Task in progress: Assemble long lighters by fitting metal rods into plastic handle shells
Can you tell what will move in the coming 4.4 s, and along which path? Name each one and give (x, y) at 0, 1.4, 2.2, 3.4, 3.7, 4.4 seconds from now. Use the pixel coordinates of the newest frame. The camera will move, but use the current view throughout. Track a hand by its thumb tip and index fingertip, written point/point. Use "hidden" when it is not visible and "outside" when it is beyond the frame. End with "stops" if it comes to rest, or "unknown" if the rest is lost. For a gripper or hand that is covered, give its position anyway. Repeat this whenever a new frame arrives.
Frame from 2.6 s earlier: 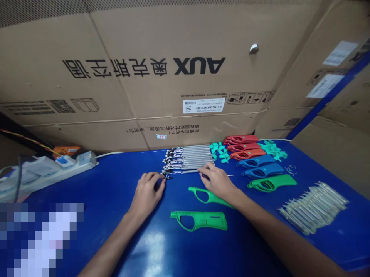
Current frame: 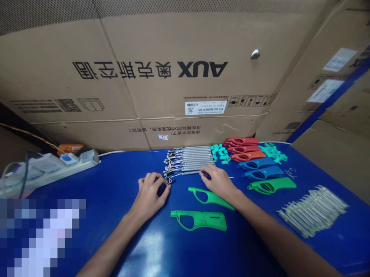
green handle shell half: (209, 197) (209, 197) (210, 197) (197, 212) stops
small clear-handled screwdriver: (230, 178) (227, 177) hidden (227, 190) (227, 190) (235, 204)
left hand: (169, 185)/(167, 185) (164, 181)/(166, 177) (173, 216)/(174, 208) (173, 209)/(175, 207) (174, 209)/(176, 208) (172, 208)/(170, 210)
right hand: (202, 173)/(200, 173) (200, 173)/(198, 173) (212, 204)/(209, 189) (202, 223)/(198, 210) (203, 223)/(201, 212) (202, 220)/(197, 214)

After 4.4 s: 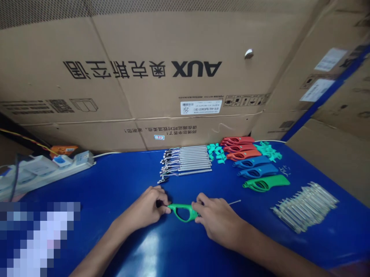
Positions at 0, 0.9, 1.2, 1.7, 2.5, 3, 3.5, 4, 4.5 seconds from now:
green handle shell half: (194, 212) (199, 208) (202, 211) (277, 189) (277, 179) (269, 179) stops
green handle shell half: (194, 215) (200, 212) (202, 217) (278, 193) (277, 182) (269, 182) stops
small clear-handled screwdriver: (231, 203) (252, 205) (293, 204) outside (355, 189) (339, 184) hidden hidden hidden
left hand: (168, 208)/(167, 210) (166, 207)/(167, 211) (168, 218)/(171, 220) (254, 198)/(248, 194) (263, 186)/(260, 188) (252, 189)/(250, 184) (248, 185)/(247, 187) (251, 188)/(247, 187) (251, 187)/(246, 189)
right hand: (199, 219)/(194, 214) (212, 227)/(210, 210) (232, 228)/(232, 222) (305, 196)/(299, 187) (291, 182)/(285, 172) (284, 182)/(277, 169) stops

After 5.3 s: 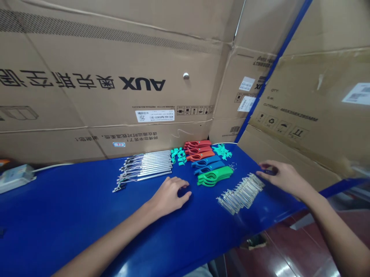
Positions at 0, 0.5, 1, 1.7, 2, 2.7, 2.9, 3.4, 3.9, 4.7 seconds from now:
small clear-handled screwdriver: hidden (270, 205) (267, 200) (264, 193) (261, 193) (263, 191) (263, 197) (248, 210) (242, 210) (245, 211)
left hand: (190, 193)/(190, 188) (244, 227)/(240, 196) (260, 232)/(254, 194) (256, 220)/(253, 194) (258, 223)/(252, 193) (247, 225)/(243, 193) (229, 223)/(229, 201) (240, 238)/(232, 224) (228, 219)/(224, 217) (233, 222)/(228, 221)
right hand: (256, 172)/(257, 168) (257, 207)/(261, 213) unknown

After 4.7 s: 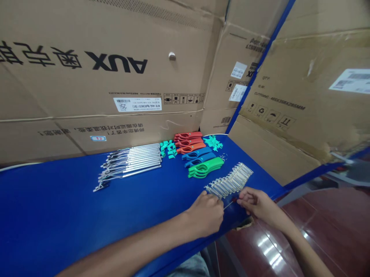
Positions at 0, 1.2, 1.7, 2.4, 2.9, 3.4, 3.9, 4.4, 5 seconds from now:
small clear-handled screwdriver: (235, 200) (243, 196) (253, 167) (254, 173) (260, 173) (234, 215) (241, 198) (240, 196) (233, 197)
left hand: (223, 212)/(218, 211) (235, 211)/(229, 204) (233, 218)/(230, 193) (231, 224)/(229, 197) (229, 218)/(228, 197) (229, 217)/(221, 217) (232, 209)/(226, 210) (231, 206)/(224, 206) (222, 208)/(216, 211)
right hand: (235, 200)/(241, 201) (250, 193)/(246, 195) (243, 168)/(245, 169) (245, 173)/(250, 175) (253, 171)/(254, 174) (239, 214)/(234, 220) (246, 201)/(245, 201) (243, 198)/(243, 199) (236, 199)/(236, 201)

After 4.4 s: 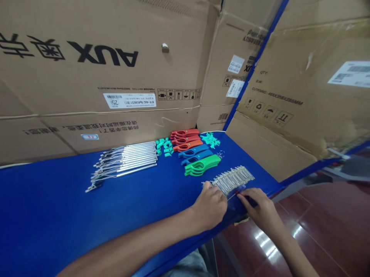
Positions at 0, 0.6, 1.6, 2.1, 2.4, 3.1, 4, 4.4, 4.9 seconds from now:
small clear-handled screwdriver: (236, 193) (230, 195) (223, 207) (270, 191) (262, 186) (260, 188) (255, 189) (249, 187) (248, 185)
left hand: (227, 204)/(221, 204) (219, 206)/(212, 209) (220, 239)/(214, 243) (209, 204)/(210, 200) (222, 210)/(222, 187) (221, 203)/(225, 188) (211, 207)/(211, 206) (209, 205)/(209, 207) (209, 204)/(209, 206)
right hand: (239, 195)/(239, 197) (232, 197)/(232, 199) (221, 227)/(231, 229) (266, 200)/(269, 195) (260, 195)/(262, 190) (260, 198)/(260, 193) (251, 192)/(258, 193) (243, 189)/(252, 191) (241, 190)/(255, 195)

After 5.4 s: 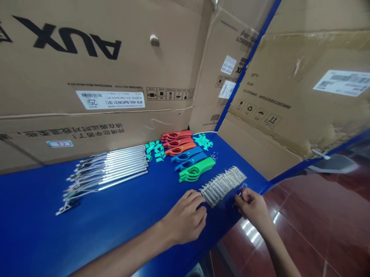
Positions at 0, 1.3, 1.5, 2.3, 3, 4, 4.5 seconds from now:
small clear-handled screwdriver: (240, 194) (234, 202) (239, 207) (229, 220) (218, 225) (221, 230) (218, 227)
left hand: (207, 213)/(206, 215) (207, 214)/(205, 212) (207, 214)/(207, 209) (211, 217)/(217, 194) (209, 215)/(214, 198) (207, 214)/(212, 205) (208, 215)/(212, 206)
right hand: (233, 196)/(246, 201) (229, 204)/(243, 213) (236, 215)/(252, 224) (225, 234)/(241, 243) (216, 240)/(230, 248) (221, 250)/(233, 255) (217, 245)/(228, 251)

